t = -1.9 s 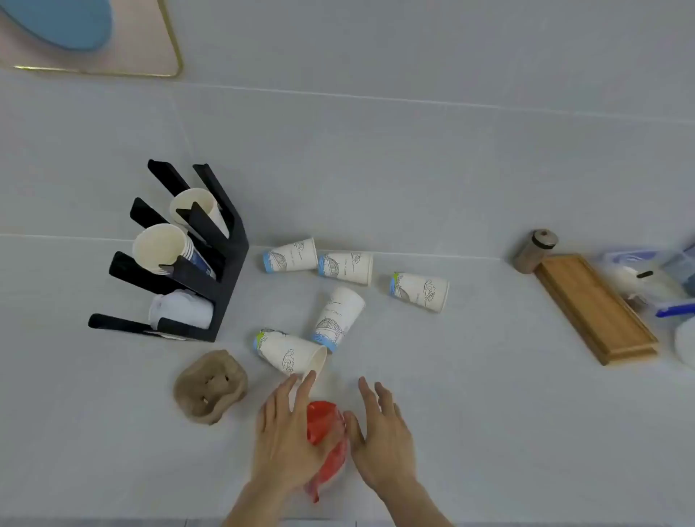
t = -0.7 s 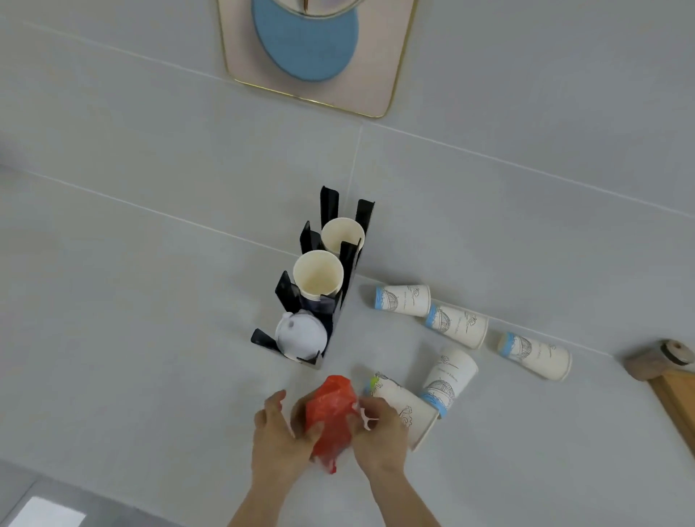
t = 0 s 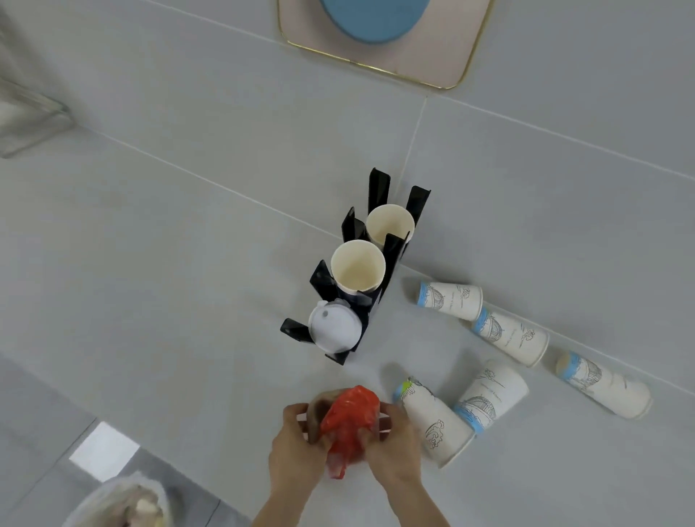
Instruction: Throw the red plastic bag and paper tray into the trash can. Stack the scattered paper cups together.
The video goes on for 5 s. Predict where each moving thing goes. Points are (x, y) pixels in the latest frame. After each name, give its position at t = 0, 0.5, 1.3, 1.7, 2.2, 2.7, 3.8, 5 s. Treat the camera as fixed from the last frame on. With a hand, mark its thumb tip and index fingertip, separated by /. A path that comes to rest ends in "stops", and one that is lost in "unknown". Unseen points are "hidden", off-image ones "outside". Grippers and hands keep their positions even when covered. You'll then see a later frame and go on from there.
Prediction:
red plastic bag: (349, 422) (247, 434) outside outside hidden hidden hidden hidden
brown paper tray: (323, 413) (218, 434) outside outside hidden hidden hidden hidden
white paper cup with blue-green base: (434, 423) (434, 423) (434, 423) (434, 423) (434, 423) (434, 423) (434, 423) (446, 396)
white paper cup with blue base: (491, 397) (491, 397) hidden hidden hidden hidden (485, 395) (475, 390)
left hand: (334, 435)/(313, 413) (223, 463)/(197, 447) outside outside outside outside (448, 417)/(484, 357) (471, 431)/(441, 382)
right hand: (360, 434)/(368, 412) (260, 440)/(268, 418) outside outside outside outside/(39, 369) (511, 412)/(520, 385) (525, 381)/(545, 374)

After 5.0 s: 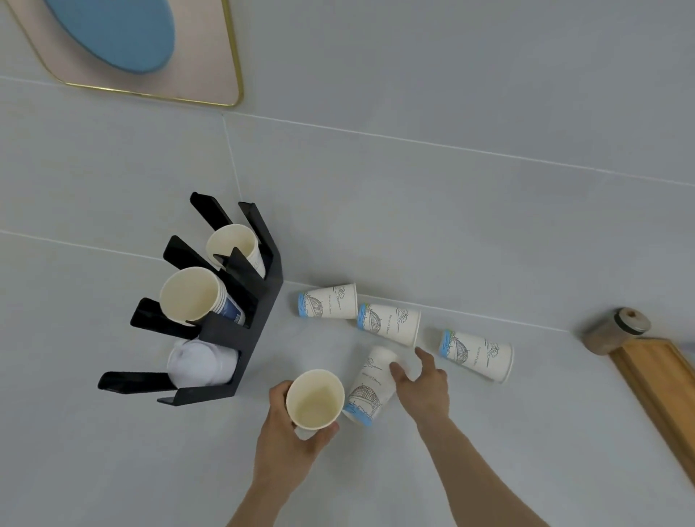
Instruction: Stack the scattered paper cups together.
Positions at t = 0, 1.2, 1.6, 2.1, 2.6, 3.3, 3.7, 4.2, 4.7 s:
white paper cup with blue-green base: (315, 402) (327, 403) (332, 402) (337, 383) (337, 386) (331, 389) (322, 377) (322, 377) (327, 386)
white paper cup with blue base: (372, 386) (329, 391) (335, 387) (338, 375) (338, 374) hidden hidden hidden hidden
white paper cup with blue base: (390, 323) (390, 323) (390, 323) (390, 323) (383, 323) (336, 368) (329, 357) (329, 357) (325, 379)
white paper cup with blue base: (328, 302) (328, 302) (328, 302) (328, 302) (328, 302) (328, 302) (328, 302) (329, 314) (346, 333)
left hand: (339, 431)/(301, 390) (357, 429)/(313, 375) (356, 416)/(325, 355) (357, 402)/(328, 344) (359, 400)/(328, 342) (355, 398)/(325, 339) (347, 387)/(317, 331) (346, 389)/(317, 330) (353, 395)/(317, 333)
right hand: (393, 364)/(416, 350) (343, 401)/(362, 348) (341, 396)/(350, 363) (401, 337)/(411, 335) (418, 317)/(411, 331) (339, 380)/(352, 343) (365, 322)/(370, 318) (354, 313)/(352, 321) (369, 340)/(367, 334)

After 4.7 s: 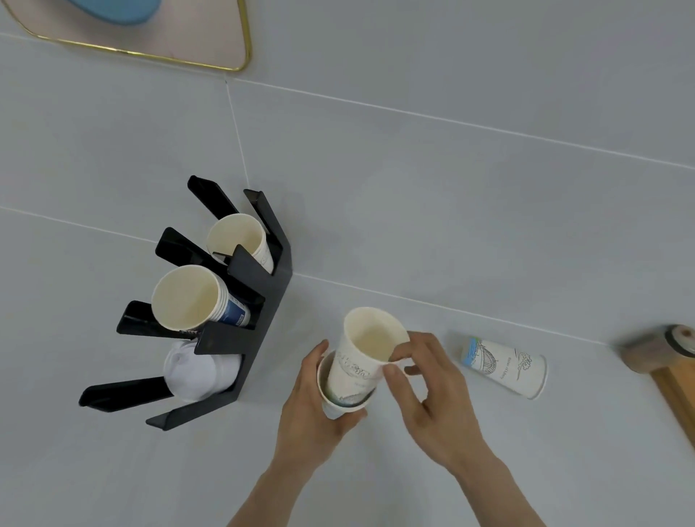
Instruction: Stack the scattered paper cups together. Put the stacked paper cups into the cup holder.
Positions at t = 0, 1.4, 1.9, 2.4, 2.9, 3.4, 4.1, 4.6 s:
white paper cup with blue-green base: (339, 409) (363, 405) (365, 409) (369, 411) (368, 411) (355, 387) (166, 173) (195, 226)
white paper cup with blue base: (364, 353) (376, 375) (372, 400) hidden hidden hidden hidden hidden
white paper cup with blue base: (505, 366) (488, 355) (391, 354) (372, 376) (371, 374) (368, 332) (195, 91) (217, 190)
left hand: (368, 418)/(329, 345) (389, 411)/(358, 342) (393, 415)/(363, 344) (347, 367)/(351, 356) (350, 369)/(342, 357) (332, 330)/(329, 313) (104, 55)/(124, 68) (162, 172)/(171, 170)
right hand: (392, 365)/(389, 356) (518, 371)/(505, 376) (408, 379)/(409, 360) (404, 373)/(396, 353) (402, 376)/(397, 365) (407, 333)/(399, 326) (217, 72)/(221, 77) (227, 175)/(232, 175)

